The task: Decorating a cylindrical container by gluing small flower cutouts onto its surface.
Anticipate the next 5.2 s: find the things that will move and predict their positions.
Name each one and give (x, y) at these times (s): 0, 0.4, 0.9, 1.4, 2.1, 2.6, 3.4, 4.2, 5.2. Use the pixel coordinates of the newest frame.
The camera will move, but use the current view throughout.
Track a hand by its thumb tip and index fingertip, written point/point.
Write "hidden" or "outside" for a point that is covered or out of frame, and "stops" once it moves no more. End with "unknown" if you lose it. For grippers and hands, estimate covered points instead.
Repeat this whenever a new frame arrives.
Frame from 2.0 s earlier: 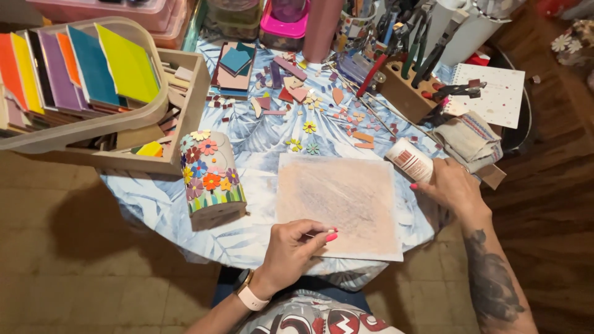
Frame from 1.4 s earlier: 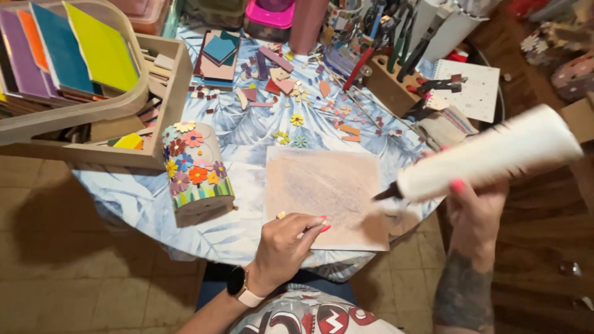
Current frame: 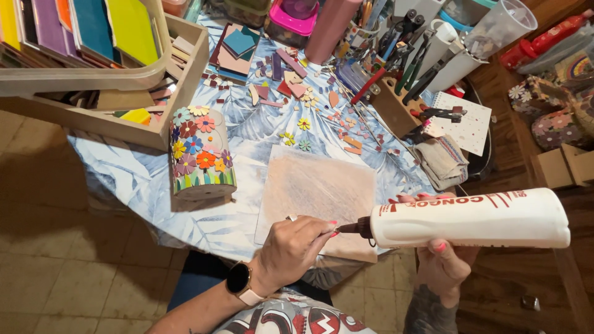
white glue bottle: (464, 219) (464, 224) (464, 228) (469, 229) (471, 232) (421, 178) (402, 184) stops
small yellow petal tile piece: (334, 229) (334, 230) (333, 231) (335, 233) (336, 233) (334, 239) (331, 237) (354, 233) (326, 216)
left hand: (333, 234)/(332, 228) (332, 234)/(331, 228) (331, 235)/(331, 229) (332, 236)/(332, 231) (333, 236)/(332, 232) (335, 242)/(335, 240) (335, 238)/(340, 234) (364, 285)/(366, 233) (348, 291)/(337, 217)
right hand: (436, 239)/(457, 199) (432, 241)/(473, 211) (430, 243)/(458, 208) (432, 245)/(476, 214) (434, 247)/(466, 214) (410, 209)/(428, 185) (343, 236)/(327, 229) (349, 228)/(347, 228) (333, 216)/(324, 214)

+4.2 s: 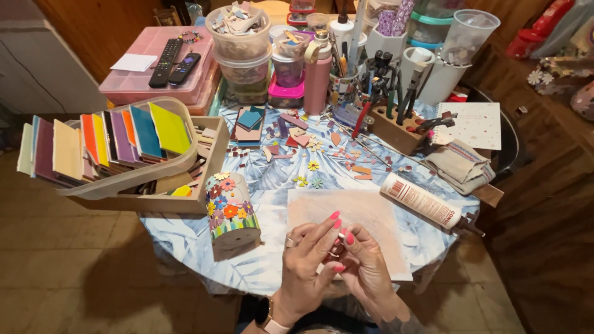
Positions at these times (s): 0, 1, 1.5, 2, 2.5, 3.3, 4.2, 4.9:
small yellow petal tile piece: (342, 236) (328, 231) (330, 212) (245, 180) (216, 178) hidden hidden (219, 177)
left hand: (338, 267)/(341, 229) (331, 277)/(317, 222) (271, 247)/(265, 246) (198, 215)/(204, 211) (181, 203)/(201, 197) (175, 205)/(199, 200) (175, 202)/(199, 198) (211, 202)/(208, 182)
right hand: (347, 236)/(347, 237) (333, 230)/(327, 230) (331, 212)/(328, 218) (249, 181)/(248, 179) (220, 179)/(219, 176) (209, 176)/(207, 173) (208, 177)/(206, 172) (230, 169)/(225, 175)

